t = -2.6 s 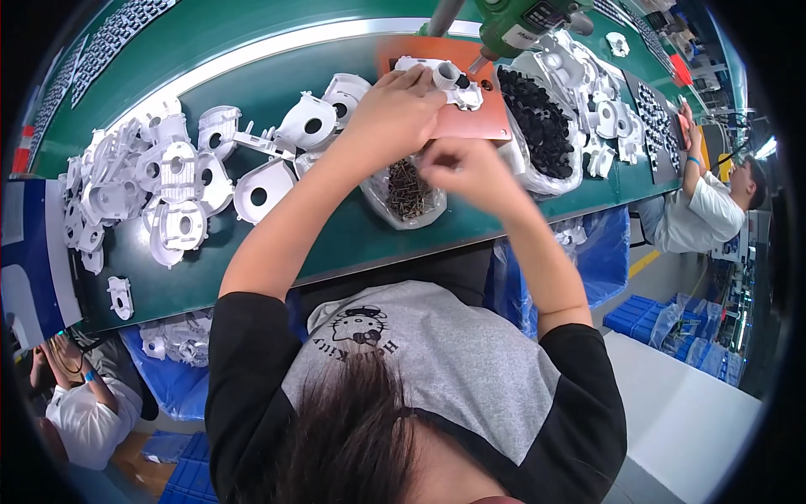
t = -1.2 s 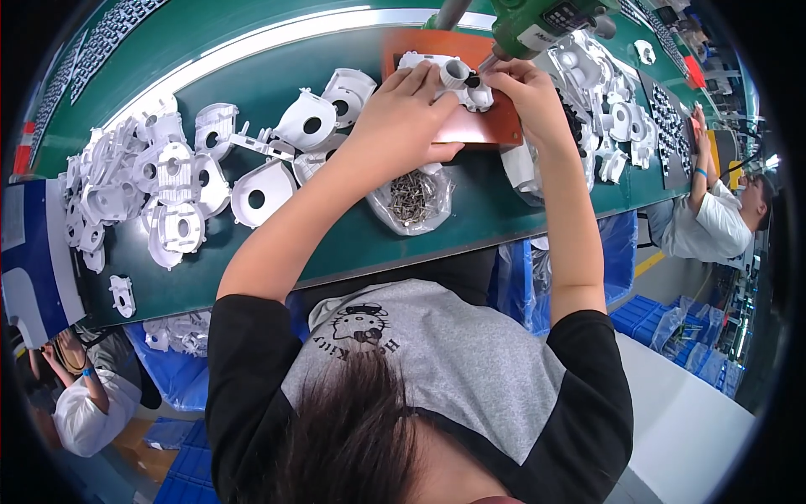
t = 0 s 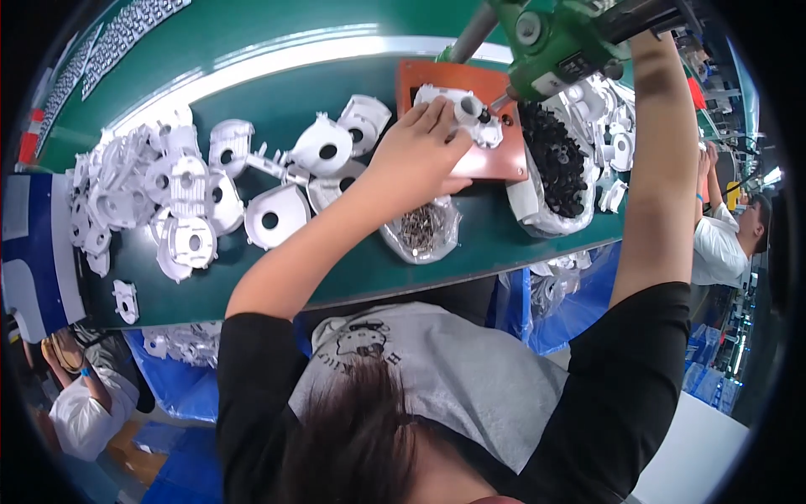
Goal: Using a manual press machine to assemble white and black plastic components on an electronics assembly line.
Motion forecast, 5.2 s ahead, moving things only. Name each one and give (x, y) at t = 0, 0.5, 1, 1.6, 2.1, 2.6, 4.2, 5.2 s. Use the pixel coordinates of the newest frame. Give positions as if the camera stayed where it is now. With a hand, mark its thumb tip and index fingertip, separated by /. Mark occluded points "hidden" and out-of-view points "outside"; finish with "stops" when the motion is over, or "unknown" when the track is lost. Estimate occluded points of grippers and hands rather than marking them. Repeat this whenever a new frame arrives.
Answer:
white plastic housing assembly with black insert: (463, 113) (501, 126) (485, 147) (447, 206) (298, 66) (328, 80) stops
metal press lever with red grip: hidden (632, 181) (700, 176) hidden hidden hidden hidden hidden
white plastic housing with tube: (654, 172) (654, 172) (654, 172) (655, 175) (610, 201) (611, 208) (482, 231) (435, 104)
white plastic cover plate with hole: (273, 166) (273, 166) (273, 166) (273, 166) (273, 166) (276, 175) (474, 282) hidden
left hand: (456, 176)/(453, 134) (463, 184)/(469, 135) (471, 155)/(447, 94) (427, 153)/(418, 95) (306, 55)/(283, 21) (268, 180)/(266, 142) (482, 231)/(491, 203) (437, 92)/(416, 100)
right hand: (620, 37)/(613, 32) (651, 307)/(634, 302) (753, 261)/(741, 250) (643, 188)/(651, 179) (593, 212)/(614, 217) (604, 222)/(614, 223) (505, 202)/(491, 197) (583, 193)/(589, 184)

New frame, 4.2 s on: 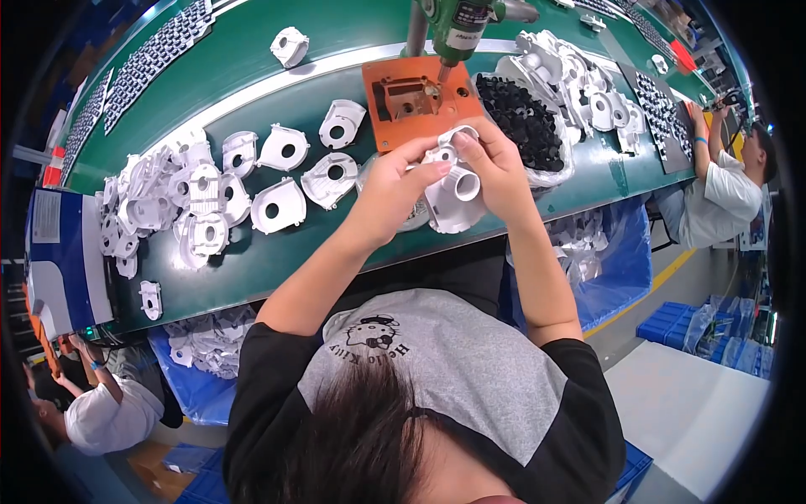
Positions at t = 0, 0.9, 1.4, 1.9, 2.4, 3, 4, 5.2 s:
white plastic housing with tube: (458, 184) (408, 92) (415, 91) (424, 93) (413, 93) (408, 96) (404, 94) (403, 90)
small black plastic insert: hidden (554, 143) (560, 134) (454, 91) (440, 90) stops
small metal pin: hidden hidden hidden hidden hidden hidden (405, 171) (438, 91)
left hand: (442, 160)/(450, 143) (392, 76)/(379, 89) (404, 73)/(389, 78) (403, 107)/(403, 89) (410, 112)/(406, 87) (408, 115)/(412, 103) (421, 129)/(413, 107) (426, 148)/(415, 103)
right hand: (458, 135)/(447, 137) (551, 137)/(555, 129) (561, 135)/(561, 130) (466, 93)/(463, 86) (444, 101)/(440, 91) (413, 166)/(419, 162) (411, 177)/(409, 167) (440, 116)/(442, 98)

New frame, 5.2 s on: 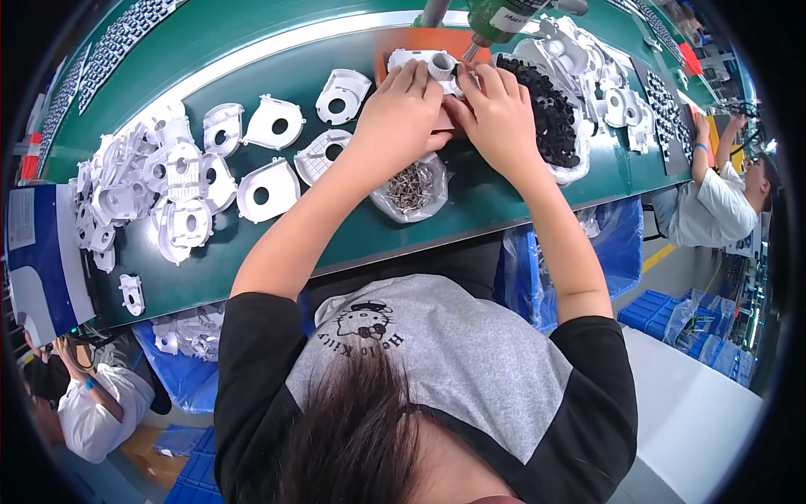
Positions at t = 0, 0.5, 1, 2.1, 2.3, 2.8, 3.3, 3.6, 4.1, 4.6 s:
white plastic housing with tube: (437, 69) (417, 55) (476, 43) outside outside stops
white plastic cover plate with hole: (273, 123) (273, 123) (273, 123) (273, 123) (273, 123) (302, 77) (509, 140) (495, 133) (483, 138) hidden
white plastic housing with tube: hidden hidden hidden (607, 104) (602, 112) (631, 121) (519, 140) (519, 134) (497, 134) (457, 117)
left hand: (438, 130)/(431, 79) (429, 131)/(421, 80) (441, 126)/(434, 75) outside (277, 55)/(270, 32) (287, 68)/(277, 60) (489, 179)/(494, 138) (490, 179)/(497, 151) (476, 155)/(476, 115) (437, 101)/(422, 90)
right hand: (458, 97)/(462, 76) (675, 87)/(664, 69) (686, 221)/(665, 209) (604, 120)/(603, 95) (603, 118)/(604, 100) (630, 131)/(633, 119) (498, 135)/(490, 108) (482, 155)/(500, 103) (505, 143)/(495, 121) (534, 117)/(537, 104)

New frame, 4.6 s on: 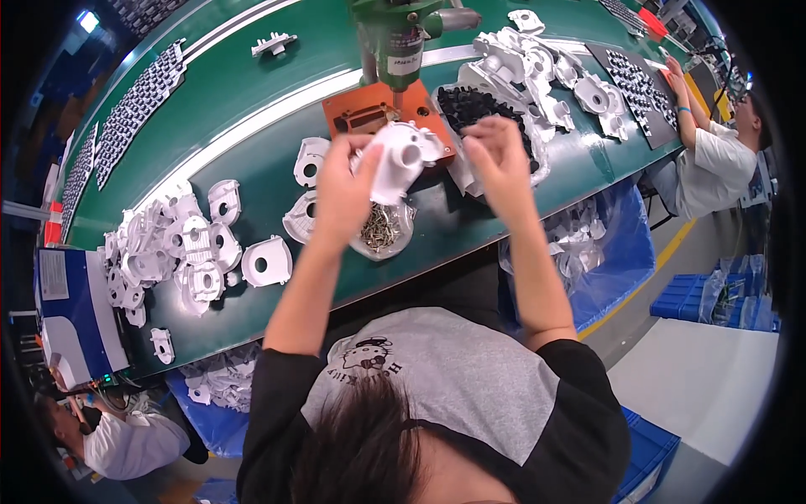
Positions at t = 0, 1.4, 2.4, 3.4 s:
white plastic housing with tube: (402, 159) (372, 123) stops
small metal pin: hidden hidden (366, 215) (408, 108)
left hand: (379, 150)/(369, 143) (402, 173)/(372, 123) (403, 159)/(372, 121) (402, 175)/(372, 125)
right hand: (474, 137)/(477, 124) (407, 117)/(408, 106) (372, 232)/(372, 226) (421, 103)/(421, 101)

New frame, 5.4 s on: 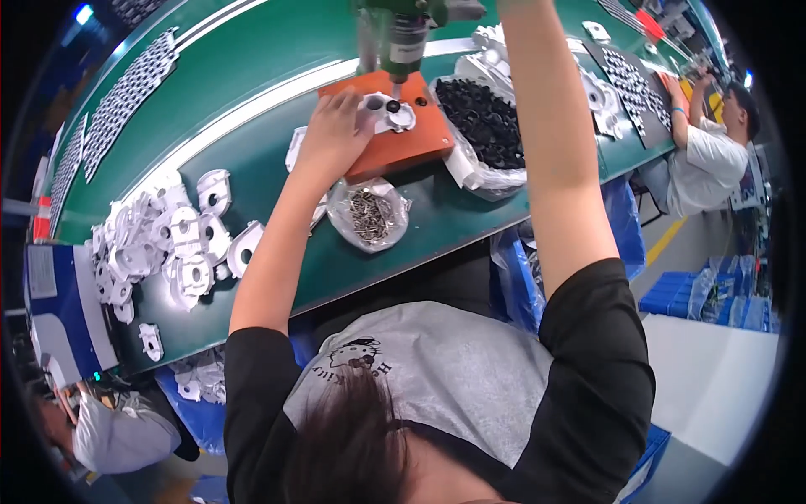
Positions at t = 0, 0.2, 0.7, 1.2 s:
white plastic housing with tube: (379, 111) (385, 112) (257, 80) (222, 61)
white plastic housing with tube: hidden hidden (564, 114) (587, 129)
left hand: (372, 122)/(361, 99) (369, 125)/(370, 96) (267, 80)/(255, 71) (267, 252)/(252, 192)

